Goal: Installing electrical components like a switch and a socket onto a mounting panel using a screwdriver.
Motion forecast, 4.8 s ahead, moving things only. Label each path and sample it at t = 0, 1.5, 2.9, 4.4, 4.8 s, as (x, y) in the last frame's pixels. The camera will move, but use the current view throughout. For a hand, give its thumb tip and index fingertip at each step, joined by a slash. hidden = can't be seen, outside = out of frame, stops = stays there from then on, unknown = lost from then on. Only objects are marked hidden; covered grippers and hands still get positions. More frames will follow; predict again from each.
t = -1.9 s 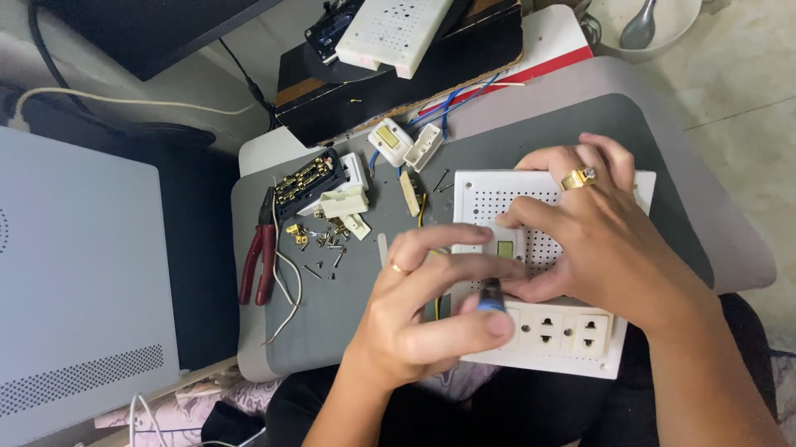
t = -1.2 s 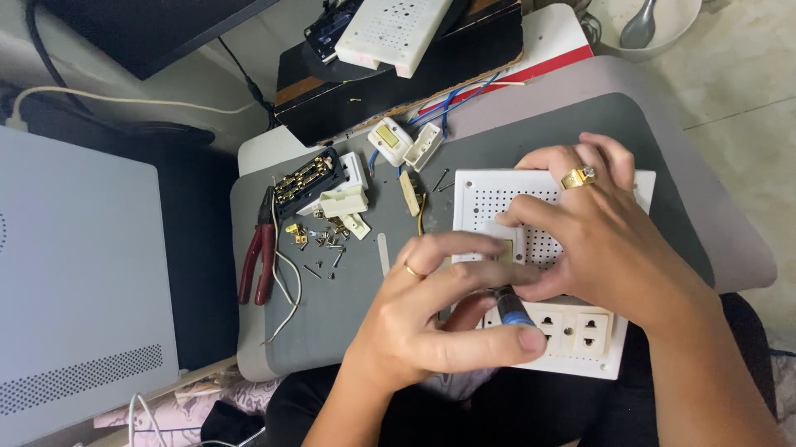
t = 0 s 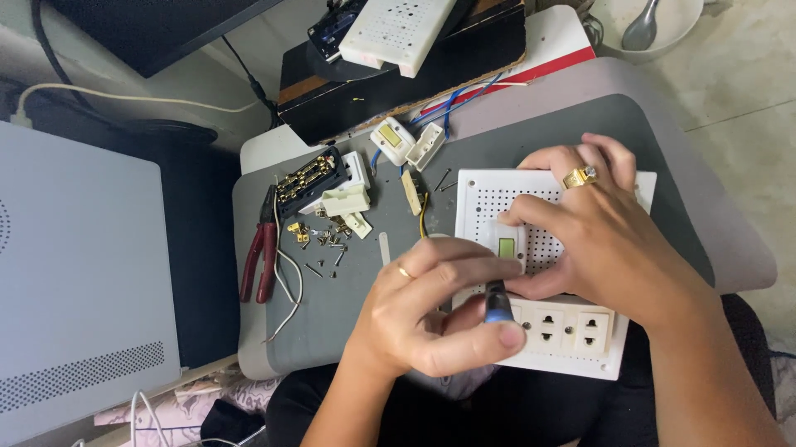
white perforated panel with switch and socket: (551, 267) (550, 268) (554, 235) (589, 198) (580, 202)
black screwdriver with blue cap: (498, 303) (498, 313) (424, 275) (249, 242) (284, 245)
left hand: (483, 302)/(522, 326) (516, 305)/(541, 331) (477, 310)/(437, 222) (266, 241)/(247, 274) (303, 268)/(287, 277)
right hand: (513, 284)/(521, 230) (522, 292)/(518, 229) (638, 210)/(614, 161) (649, 164)/(636, 146) (644, 182)/(627, 174)

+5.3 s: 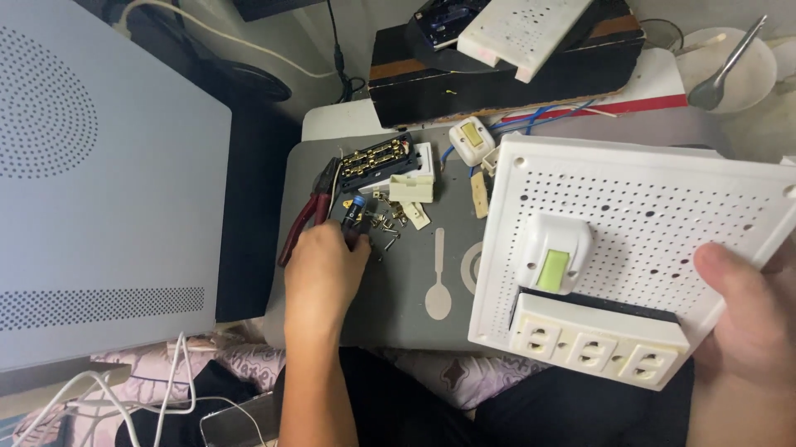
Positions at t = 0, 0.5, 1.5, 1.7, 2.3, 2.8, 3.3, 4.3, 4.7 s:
white perforated panel with switch and socket: (616, 255) (610, 253) (590, 261) (591, 267) (578, 279) (576, 280) (577, 279) (576, 276) (591, 277)
black screwdriver with blue cap: (353, 217) (360, 218) (486, 399) (484, 403) (447, 383) (445, 382) (446, 382) (510, 359) (512, 347)
left hand: (361, 239)/(348, 253) (360, 245)/(346, 263) (515, 344)/(534, 335) (510, 345)/(535, 333) (532, 321)/(508, 330) (528, 317)/(505, 327) (527, 321)/(505, 327) (505, 299)/(516, 298) (506, 288)/(530, 292)
right hand: (710, 250)/(721, 165) (697, 243)/(713, 171) (692, 250)/(612, 182) (699, 260)/(610, 188) (679, 266)/(615, 203) (674, 265)/(604, 206) (674, 266)/(609, 201) (676, 263)/(625, 194) (693, 266)/(635, 190)

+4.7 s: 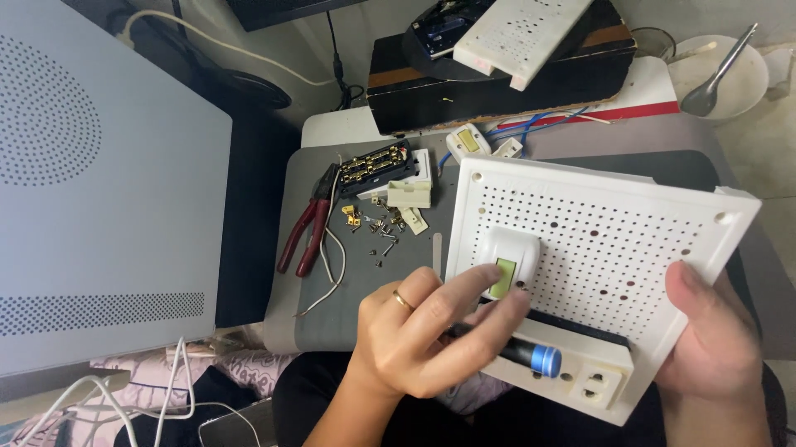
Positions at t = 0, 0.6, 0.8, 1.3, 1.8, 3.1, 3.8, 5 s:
black screwdriver with blue cap: (504, 348) (504, 340) (496, 320) (481, 305) (475, 290) (484, 290) (495, 294) (395, 386)
small metal screw: hidden hidden hidden (513, 271) hidden (513, 264) hidden (536, 285)
left hand: (498, 290)/(521, 294) (505, 287)/(509, 285) (489, 274)/(506, 276) (500, 276)/(502, 272) (477, 284)/(495, 265) (490, 281)/(504, 267) (488, 278)/(505, 264) (443, 390)/(271, 338)
right hand: (679, 268)/(625, 195) (673, 286)/(648, 207) (665, 285)/(646, 203) (665, 287)/(658, 198) (658, 303)/(684, 218) (663, 294)/(698, 207) (665, 284)/(671, 195) (693, 263)/(648, 194)

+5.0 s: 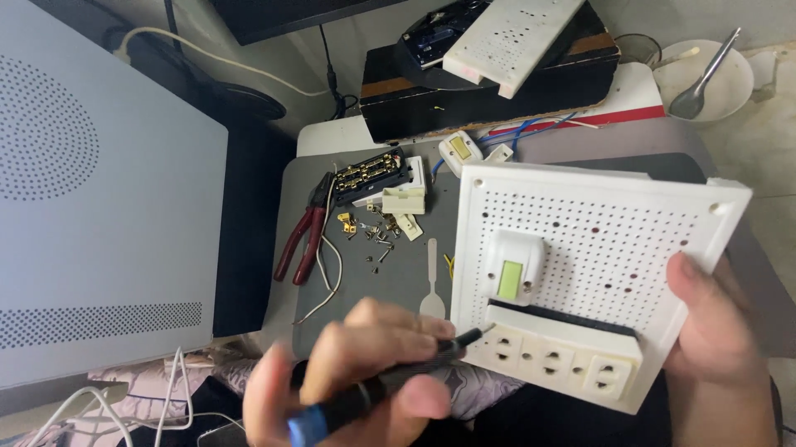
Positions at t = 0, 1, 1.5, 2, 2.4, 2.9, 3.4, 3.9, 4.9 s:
white perforated panel with switch and socket: (585, 276) (589, 275) (599, 280) (598, 280) (602, 281) (601, 281) (583, 298) (589, 327) hidden
black screwdriver with blue cap: (383, 385) (446, 329) (466, 317) (463, 310) (465, 308) (464, 305) (486, 298) (398, 253) hidden
small metal screw: (527, 287) (515, 269) (527, 269) (525, 272) (529, 268) (526, 268) hidden hidden hidden
left hand: (431, 388)/(263, 341) (488, 342)/(451, 343) (471, 345)/(470, 334) (450, 332)/(456, 323) (458, 347)/(466, 324) (444, 331)/(462, 316) (454, 320)/(449, 306) (423, 247)/(418, 263) (411, 247)/(409, 260)
right hand: (677, 261)/(634, 195) (665, 282)/(658, 199) (668, 299)/(690, 215) (660, 308)/(680, 225) (660, 304)/(680, 212) (656, 310)/(686, 216) (603, 421)/(586, 296) (525, 432)/(518, 365) unknown

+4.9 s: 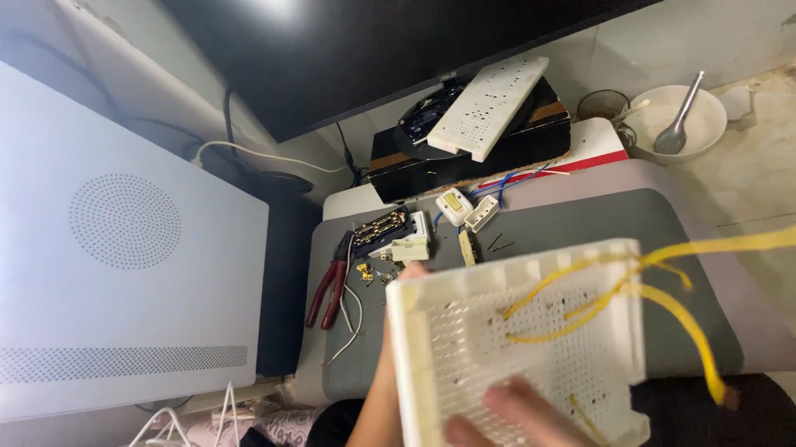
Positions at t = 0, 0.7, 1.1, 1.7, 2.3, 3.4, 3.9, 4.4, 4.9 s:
white perforated panel with switch and socket: hidden (590, 268) (594, 263) (584, 275) (602, 285) (586, 289) (578, 290) (586, 288) (586, 288)
black screwdriver with blue cap: hidden (474, 309) (475, 309) (484, 307) (485, 320) (496, 313) (494, 311) (498, 308) (508, 300)
small metal screw: hidden (524, 274) (526, 269) (526, 278) (536, 286) (530, 284) stops
left hand: (412, 286)/(414, 298) (465, 313)/(486, 298) (481, 313)/(489, 294) (471, 307)/(494, 304) (496, 325)/(501, 308) (498, 319)/(517, 311) (496, 316)/(518, 303) (502, 319)/(510, 295) (502, 315)/(506, 288)

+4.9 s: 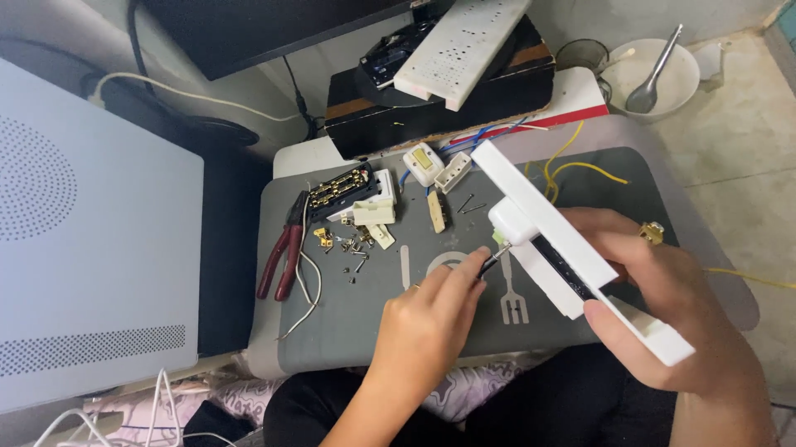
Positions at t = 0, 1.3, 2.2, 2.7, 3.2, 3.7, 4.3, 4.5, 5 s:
black screwdriver with blue cap: (483, 267) (471, 279) (472, 277) (482, 266) (480, 264) (472, 278) stops
left hand: (476, 284)/(480, 254) (474, 286)/(483, 271) (473, 286)/(482, 259) (472, 279)/(478, 255) (470, 283)/(478, 259) (470, 288)/(485, 267) (462, 289)/(477, 277) (471, 289)/(482, 274) (462, 281)/(485, 275)
right hand: (591, 297)/(569, 238) (584, 300)/(556, 243) (589, 298)/(558, 239) (584, 296)/(557, 238) (578, 297)/(550, 241) (579, 301)/(552, 246) (577, 295)/(547, 239) (584, 290)/(551, 242) (582, 293)/(552, 247)

